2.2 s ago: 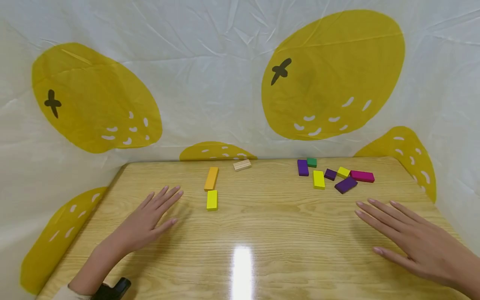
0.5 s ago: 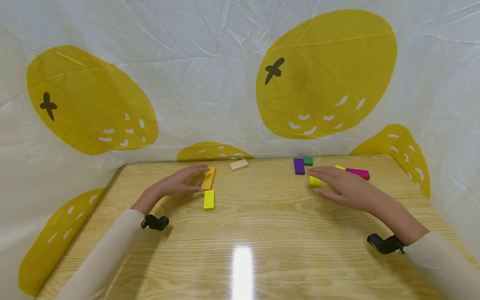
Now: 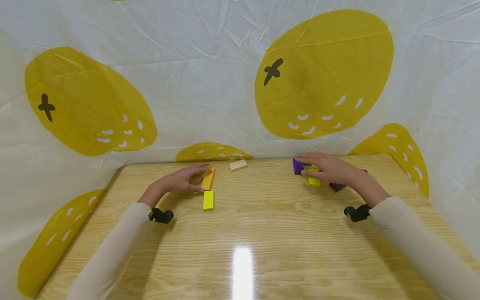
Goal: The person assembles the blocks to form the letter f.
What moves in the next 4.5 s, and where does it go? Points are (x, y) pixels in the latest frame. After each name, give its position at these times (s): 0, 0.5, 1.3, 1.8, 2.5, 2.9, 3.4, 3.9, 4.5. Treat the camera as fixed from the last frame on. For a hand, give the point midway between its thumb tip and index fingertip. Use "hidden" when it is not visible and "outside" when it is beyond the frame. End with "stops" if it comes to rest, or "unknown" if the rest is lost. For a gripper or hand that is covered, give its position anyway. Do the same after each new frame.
long orange block: (208, 178) (208, 178) (209, 179) (208, 179) (205, 175) (208, 178) (214, 184) (223, 189) (233, 196)
purple rectangular block: (299, 167) (299, 167) (299, 167) (299, 166) (304, 168) (306, 173) (308, 179) (308, 186) (305, 195)
left hand: (212, 181) (212, 183) (211, 185) (211, 182) (209, 179) (213, 183) (219, 188) (228, 193) (238, 201)
right hand: (305, 167) (302, 167) (304, 168) (304, 167) (309, 169) (311, 174) (315, 181) (315, 188) (310, 196)

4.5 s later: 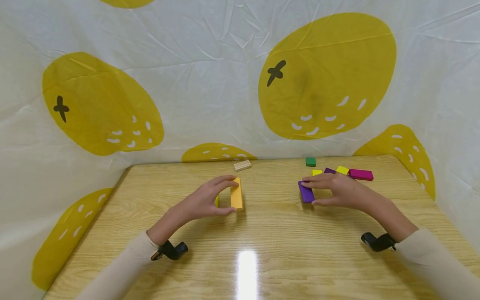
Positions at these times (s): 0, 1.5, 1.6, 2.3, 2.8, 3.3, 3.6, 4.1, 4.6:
long orange block: (236, 193) (261, 221) (262, 222) stops
purple rectangular block: (307, 193) (286, 247) (284, 251) (279, 256) (268, 256) (266, 257) stops
left hand: (242, 199) (267, 227) (268, 228) (269, 235) (270, 240) (269, 242) stops
right hand: (313, 196) (291, 250) (289, 254) (290, 264) (279, 263) (281, 265) (283, 264) stops

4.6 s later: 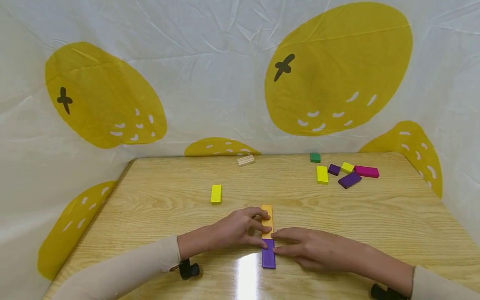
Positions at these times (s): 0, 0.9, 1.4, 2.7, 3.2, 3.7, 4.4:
right hand: (288, 258) (287, 253) (287, 252) (291, 244) (307, 207) (322, 186) (331, 178)

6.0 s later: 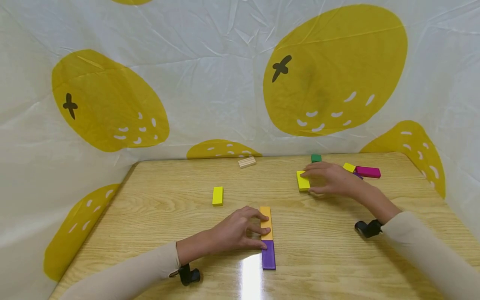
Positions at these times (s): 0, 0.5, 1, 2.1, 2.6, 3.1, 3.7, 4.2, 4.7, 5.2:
yellow rectangular block: (303, 181) (288, 190) (270, 196) (266, 197) stops
right hand: (312, 185) (296, 194) (278, 200) (273, 200) (273, 201) (273, 201) (272, 201) (272, 200) (272, 200) (270, 197)

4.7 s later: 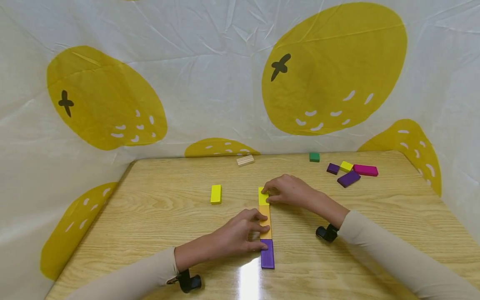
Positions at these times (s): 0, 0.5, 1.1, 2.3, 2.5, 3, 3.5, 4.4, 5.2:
natural wood striped block: (245, 160) (245, 160) (245, 160) (245, 160) (245, 160) (245, 160) (245, 160) (247, 160) (256, 157)
right hand: (270, 199) (269, 195) (269, 196) (268, 187) (265, 176) (254, 159) (253, 159) (255, 159) (265, 159)

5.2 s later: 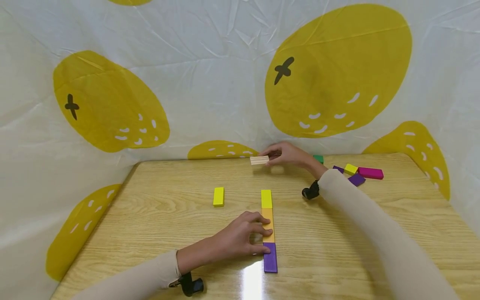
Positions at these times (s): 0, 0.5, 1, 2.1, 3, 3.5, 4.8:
natural wood striped block: (259, 160) (267, 167) (277, 180) (284, 193) (282, 195) stops
right hand: (268, 162) (276, 167) (286, 180) (294, 193) stops

